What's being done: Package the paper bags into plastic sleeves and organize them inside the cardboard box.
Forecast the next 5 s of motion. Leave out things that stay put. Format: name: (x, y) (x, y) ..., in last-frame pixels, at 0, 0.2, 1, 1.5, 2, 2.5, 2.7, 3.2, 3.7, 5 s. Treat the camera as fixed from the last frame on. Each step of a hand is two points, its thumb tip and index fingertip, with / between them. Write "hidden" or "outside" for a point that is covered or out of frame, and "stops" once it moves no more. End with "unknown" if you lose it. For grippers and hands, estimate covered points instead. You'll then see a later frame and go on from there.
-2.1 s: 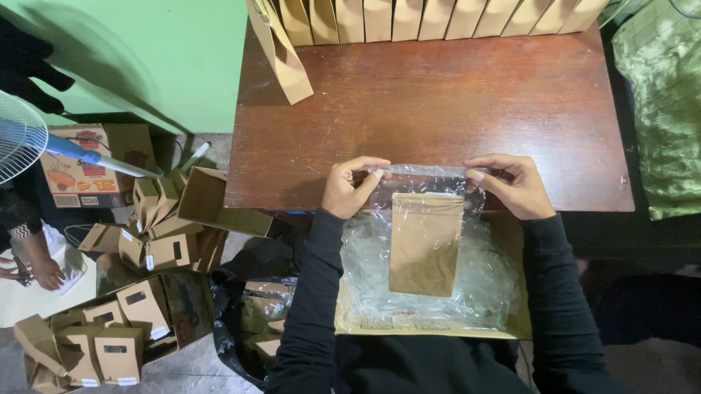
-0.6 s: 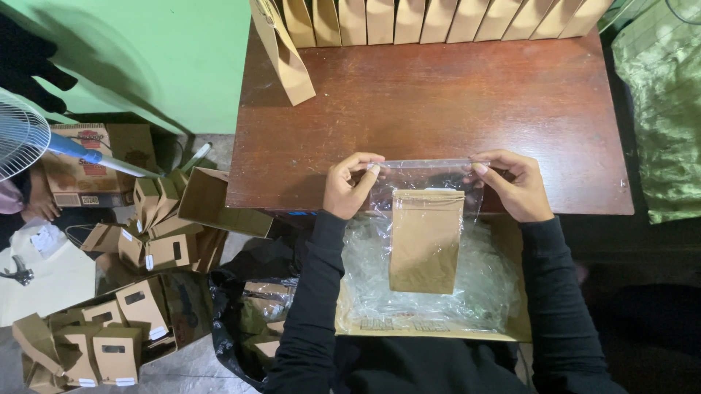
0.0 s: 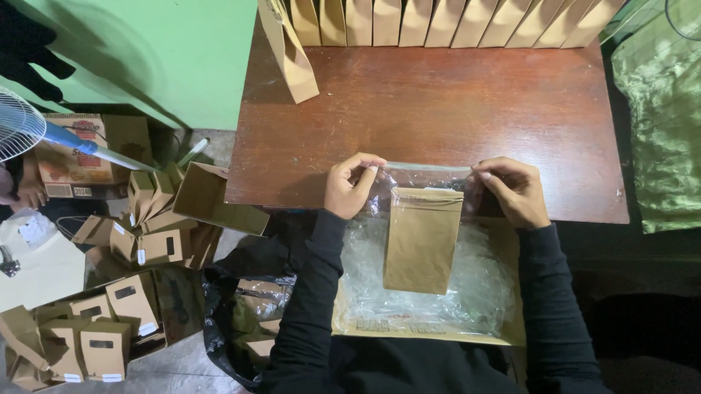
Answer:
left hand: (372, 168)/(384, 164) (372, 169)/(384, 166) (386, 166)/(381, 162) (386, 164)/(384, 160) (385, 165)/(386, 159) (386, 172)/(395, 161) (382, 171)/(394, 162) (384, 166)/(391, 161) (392, 171)/(396, 153) (381, 166)/(391, 168)
right hand: (476, 174)/(470, 167) (481, 172)/(474, 166) (462, 174)/(469, 160) (467, 171)/(467, 169) (466, 175)/(459, 172) (478, 174)/(472, 167) (481, 175)/(474, 167) (487, 174)/(480, 166) (489, 172)/(484, 162) (485, 180)/(483, 174)

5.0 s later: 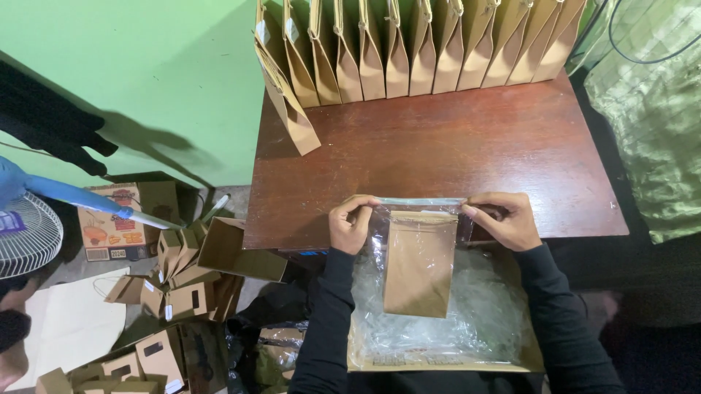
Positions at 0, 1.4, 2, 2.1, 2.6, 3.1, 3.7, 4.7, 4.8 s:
left hand: (371, 204)/(379, 205) (382, 203)/(383, 201) (382, 205)/(381, 203) (382, 204)/(381, 202) (392, 216)/(397, 205) (387, 214)/(391, 211) (383, 208)/(387, 206) stops
right hand: (465, 208)/(463, 202) (448, 209)/(455, 227) (451, 212)/(452, 212) (448, 217)/(447, 214) (463, 198)/(459, 200) (456, 206)/(452, 208) (454, 205)/(449, 206) (464, 203)/(457, 195) (464, 203)/(457, 194)

